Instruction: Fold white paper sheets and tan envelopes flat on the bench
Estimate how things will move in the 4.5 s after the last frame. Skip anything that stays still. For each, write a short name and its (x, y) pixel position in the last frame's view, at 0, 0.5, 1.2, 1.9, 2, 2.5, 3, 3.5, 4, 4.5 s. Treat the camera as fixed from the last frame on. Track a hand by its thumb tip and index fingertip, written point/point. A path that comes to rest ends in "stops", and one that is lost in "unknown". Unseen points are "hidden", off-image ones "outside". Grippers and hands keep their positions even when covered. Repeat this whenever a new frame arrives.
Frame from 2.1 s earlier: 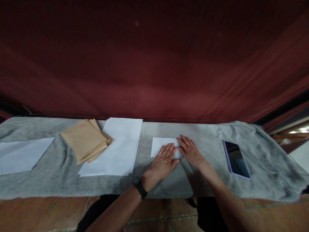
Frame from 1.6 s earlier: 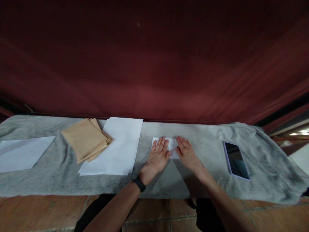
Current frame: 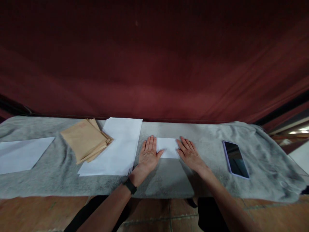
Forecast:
left hand: (162, 151)/(154, 139) (165, 154)/(155, 139) (169, 160)/(170, 150) (175, 176)/(173, 162) (176, 176)/(173, 162) (170, 167)/(172, 155) (156, 157)/(161, 150) (156, 144)/(158, 145) (153, 145)/(150, 133) (152, 145)/(158, 137)
right hand: (178, 151)/(177, 141) (179, 144)/(181, 136) (171, 145)/(172, 134) (168, 153)/(166, 143) (169, 153)/(167, 143) (174, 151)/(172, 141) (181, 150)/(176, 142) (179, 148)/(175, 145) (174, 148)/(176, 153) (176, 151)/(178, 157)

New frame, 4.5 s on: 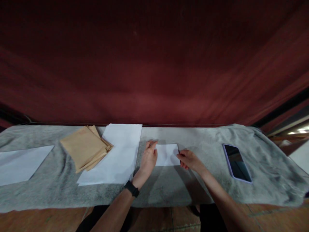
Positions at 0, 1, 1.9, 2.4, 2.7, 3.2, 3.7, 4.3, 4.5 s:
left hand: (153, 151)/(158, 142) (163, 160)/(165, 148) (165, 159)/(157, 146) (171, 169)/(172, 157) (176, 177)/(178, 164) (180, 185)/(181, 169) (168, 165)/(171, 162) (164, 158)/(159, 146) (164, 159)/(159, 147)
right hand: (176, 156)/(179, 162) (165, 157)/(166, 147) (177, 155)/(176, 145) (165, 158)/(161, 149) (167, 156)/(162, 150) (164, 160)/(160, 151) (169, 157)/(164, 149) (177, 155)/(176, 145) (178, 154)/(177, 145)

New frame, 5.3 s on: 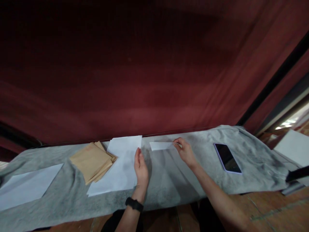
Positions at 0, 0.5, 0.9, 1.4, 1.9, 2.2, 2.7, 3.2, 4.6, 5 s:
folded white paper sheet: (163, 146) (168, 159) stops
left hand: (140, 156)/(139, 149) (163, 166)/(166, 159) (171, 168)/(172, 159) (170, 164)/(169, 155) (167, 162)/(160, 153) (164, 160)/(158, 151) (185, 181)/(184, 166) (190, 190)/(187, 172) (170, 166)/(167, 156) (170, 167)/(168, 158)
right hand: (174, 144)/(171, 145) (181, 169)/(175, 170) (182, 170)/(176, 172) (173, 163)/(172, 154) (177, 161)/(177, 151) (180, 157)/(180, 149) (179, 153)/(181, 145) (178, 149)/(180, 142) (173, 163)/(170, 154) (179, 162)/(177, 152)

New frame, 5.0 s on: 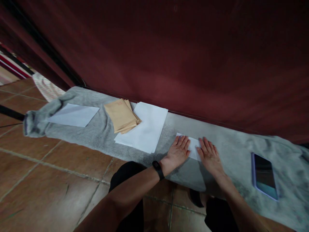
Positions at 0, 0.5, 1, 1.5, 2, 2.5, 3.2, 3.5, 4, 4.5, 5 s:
folded white paper sheet: (189, 146) (189, 146) (190, 145) (194, 133) (195, 141) (191, 138) (187, 142) stops
left hand: (189, 151)/(190, 142) (183, 146)/(182, 137) (183, 153)/(189, 148) (185, 134)/(183, 120) (191, 144)/(189, 142) (184, 136)/(180, 131) (193, 152)/(192, 139) (190, 151)/(184, 137) (186, 149)/(184, 137) (180, 150)/(183, 138) (184, 150)/(178, 136)
right hand: (199, 151)/(201, 140) (205, 148)/(205, 139) (203, 148)/(198, 141) (199, 141)/(193, 140) (201, 140)/(197, 139) (202, 142)/(200, 141) (195, 148)/(196, 151) (195, 149)/(195, 152) (202, 143)/(200, 143) (184, 149)/(185, 138) (192, 149)/(196, 139)

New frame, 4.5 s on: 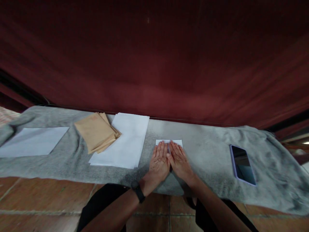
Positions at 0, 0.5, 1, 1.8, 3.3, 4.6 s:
left hand: (166, 157)/(166, 144) (169, 157)/(161, 143) (162, 160)/(167, 153) (160, 145)/(159, 134) (165, 149)/(160, 138) (123, 139)/(122, 131)
right hand: (169, 156)/(169, 144) (177, 154)/(179, 142) (182, 152)/(181, 141) (182, 148)/(181, 152) (177, 150)/(180, 140) (171, 151)/(172, 142)

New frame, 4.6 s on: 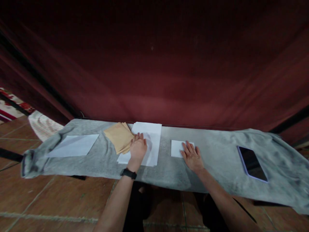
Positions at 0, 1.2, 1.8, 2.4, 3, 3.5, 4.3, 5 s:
tan envelope: (119, 137) (163, 143) (169, 149) (169, 148) (169, 147) (169, 148) (174, 149) (174, 150)
left hand: (144, 141)/(142, 135) (180, 158)/(181, 155) (180, 165)/(180, 141) (175, 161)/(176, 139) (175, 159)/(177, 139) (177, 158)/(179, 140) (176, 163)/(180, 141) (176, 160)/(181, 142)

